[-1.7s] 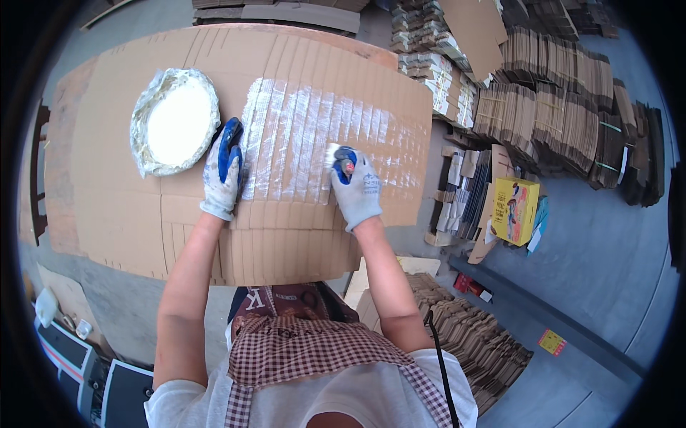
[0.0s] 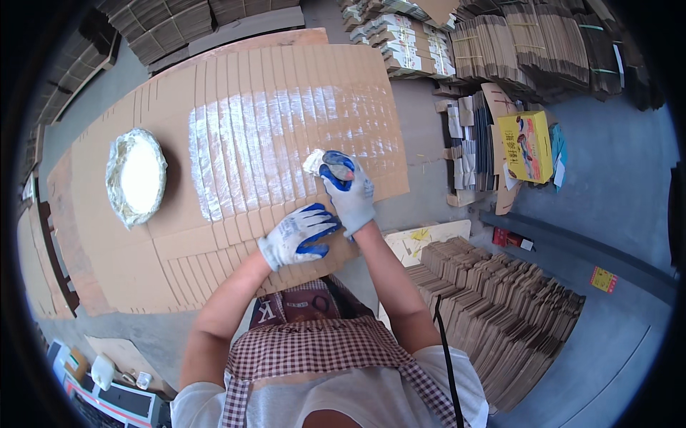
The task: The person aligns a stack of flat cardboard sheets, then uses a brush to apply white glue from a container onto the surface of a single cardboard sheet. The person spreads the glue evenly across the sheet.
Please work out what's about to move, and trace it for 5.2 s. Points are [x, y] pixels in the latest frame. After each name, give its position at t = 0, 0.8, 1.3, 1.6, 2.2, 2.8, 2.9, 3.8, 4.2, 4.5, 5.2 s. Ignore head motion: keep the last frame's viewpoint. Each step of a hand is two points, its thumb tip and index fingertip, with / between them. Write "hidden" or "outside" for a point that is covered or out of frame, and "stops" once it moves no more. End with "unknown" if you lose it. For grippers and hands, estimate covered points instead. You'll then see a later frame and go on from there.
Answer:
glue brush with red-tipped handle: [327, 166] [357, 150] [367, 184] [365, 182] [350, 161] [412, 166] [417, 170] [381, 182] [396, 182] [417, 174] [387, 150]
left hand: [324, 253]/[333, 224] [330, 242]/[336, 218] [327, 244]/[334, 219] [328, 244]/[335, 218] [328, 245]/[335, 219] [328, 245]/[335, 218] [337, 249]/[344, 222] [356, 248]/[364, 221] stops
right hand: [327, 176]/[342, 158] [348, 155]/[364, 145] [354, 190]/[369, 178] [353, 194]/[364, 179] [349, 174]/[358, 158] [411, 168]/[419, 162] [417, 174]/[419, 165] [377, 200]/[384, 182] [391, 192]/[400, 178] [407, 178]/[418, 167] [382, 160]/[390, 148]

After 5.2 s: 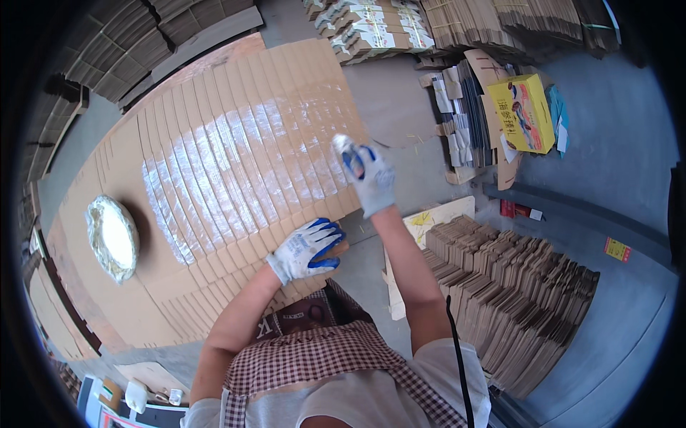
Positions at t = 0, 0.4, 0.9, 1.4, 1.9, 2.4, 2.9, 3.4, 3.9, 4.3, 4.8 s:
glue brush with red-tipped handle: [349, 155] [337, 133] [315, 141] [301, 135] [269, 160] [277, 151] [249, 176] [329, 147] [365, 148] [396, 153] [376, 180]
left hand: [335, 265]/[339, 235] [337, 265]/[341, 235] [338, 265]/[342, 236] [341, 264]/[345, 244] [340, 266]/[348, 242] [342, 266]/[349, 239] [340, 269]/[350, 242] [341, 263]/[346, 238] [334, 265]/[342, 237] [336, 263]/[342, 237] [390, 243]/[400, 217]
right hand: [346, 166]/[352, 153] [328, 144]/[337, 130] [312, 139]/[324, 127] [295, 148]/[299, 128] [274, 165]/[275, 144] [269, 167]/[271, 143] [249, 185]/[247, 164] [328, 155]/[335, 135] [357, 169]/[357, 147] [390, 162]/[403, 147] [375, 192]/[380, 173]

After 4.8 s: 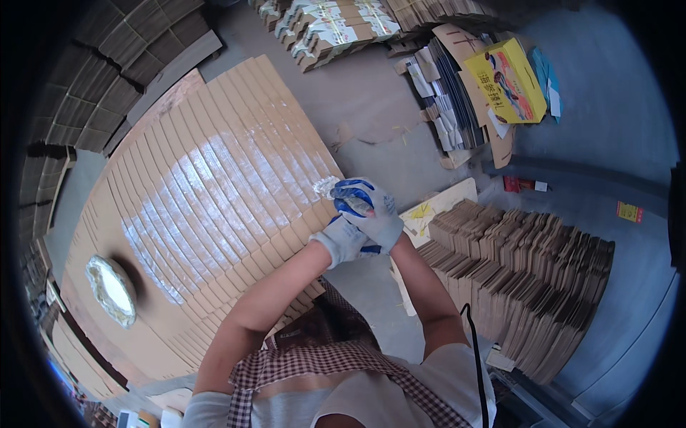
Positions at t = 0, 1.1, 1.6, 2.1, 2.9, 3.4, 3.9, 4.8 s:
glue brush with red-tipped handle: [342, 195] [297, 143] [310, 117] [312, 104] [267, 114] [297, 104] [258, 115] [242, 120]
left hand: [374, 254]/[382, 224] [377, 242]/[386, 217] [382, 238]/[391, 213] [384, 243]/[394, 209] [390, 245]/[396, 204] [391, 244]/[390, 214] [393, 237]/[397, 206] [390, 243]/[397, 208]
right hand: [343, 207]/[345, 187] [299, 145]/[307, 129] [309, 128]/[313, 111] [306, 116]/[309, 97] [265, 125]/[264, 105] [306, 97]/[305, 89] [257, 123]/[267, 103] [237, 129]/[246, 112]

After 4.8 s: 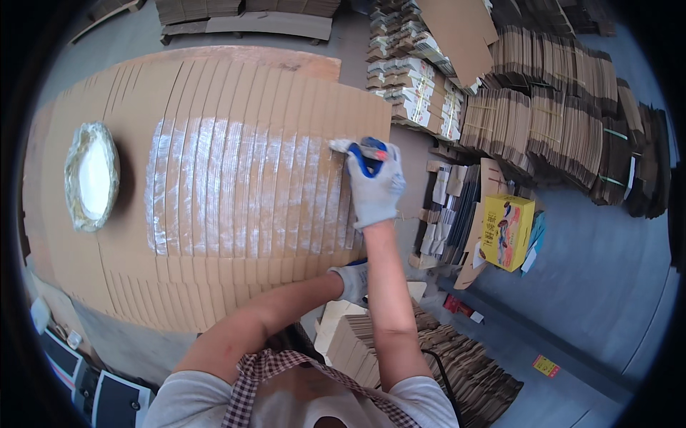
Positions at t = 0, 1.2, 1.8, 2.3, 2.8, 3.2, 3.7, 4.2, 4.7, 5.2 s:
glue brush with red-tipped handle: [358, 149] [364, 158] [267, 164] [179, 143] [166, 136] [169, 132] [161, 125] [156, 156] [156, 189] [162, 225]
left hand: [372, 309]/[390, 285] [374, 316]/[398, 294] [150, 296]/[157, 233] [143, 252]/[146, 210] [142, 248]/[145, 207] [141, 248]/[144, 206] [145, 249]/[145, 205] [145, 247]/[145, 205] [131, 244]/[143, 204] [129, 241]/[142, 207]
right hand: [350, 152]/[366, 145] [361, 161]/[381, 148] [272, 170]/[285, 150] [167, 151]/[183, 126] [161, 142]/[174, 122] [160, 137]/[175, 116] [155, 129]/[168, 111] [151, 163]/[165, 141] [150, 199]/[161, 175] [156, 235]/[164, 211]

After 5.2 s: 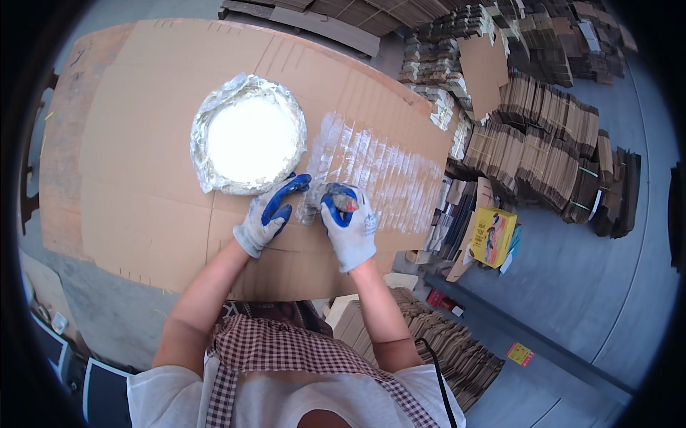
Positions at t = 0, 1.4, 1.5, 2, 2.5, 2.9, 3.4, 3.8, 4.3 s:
glue brush with red-tipped handle: [330, 199] [331, 217] [323, 215] [339, 182] [352, 166] [344, 211] [327, 237] [336, 237] [344, 221]
right hand: [321, 207]/[334, 188] [318, 225]/[332, 205] [317, 223]/[332, 203] [332, 190]/[348, 171] [338, 171]/[357, 155] [336, 211]/[356, 201] [313, 238]/[333, 227] [326, 236]/[344, 228] [337, 228]/[354, 213]

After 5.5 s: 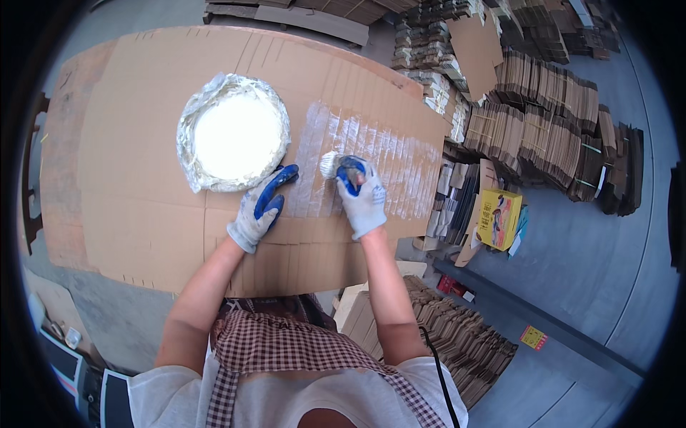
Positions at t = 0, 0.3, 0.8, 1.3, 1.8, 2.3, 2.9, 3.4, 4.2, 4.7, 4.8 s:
glue brush with red-tipped handle: [342, 169] [348, 154] [369, 140] [368, 132] [357, 115] [380, 125] [377, 136] [390, 123] [384, 196] [357, 224] [359, 220]
right hand: [342, 178]/[352, 157] [346, 162]/[357, 145] [360, 146]/[374, 135] [358, 133]/[374, 128] [355, 113]/[372, 115] [367, 121]/[382, 122] [373, 134]/[390, 135] [384, 117]/[402, 122] [377, 194]/[390, 193] [352, 221]/[368, 217] [357, 220]/[371, 217]

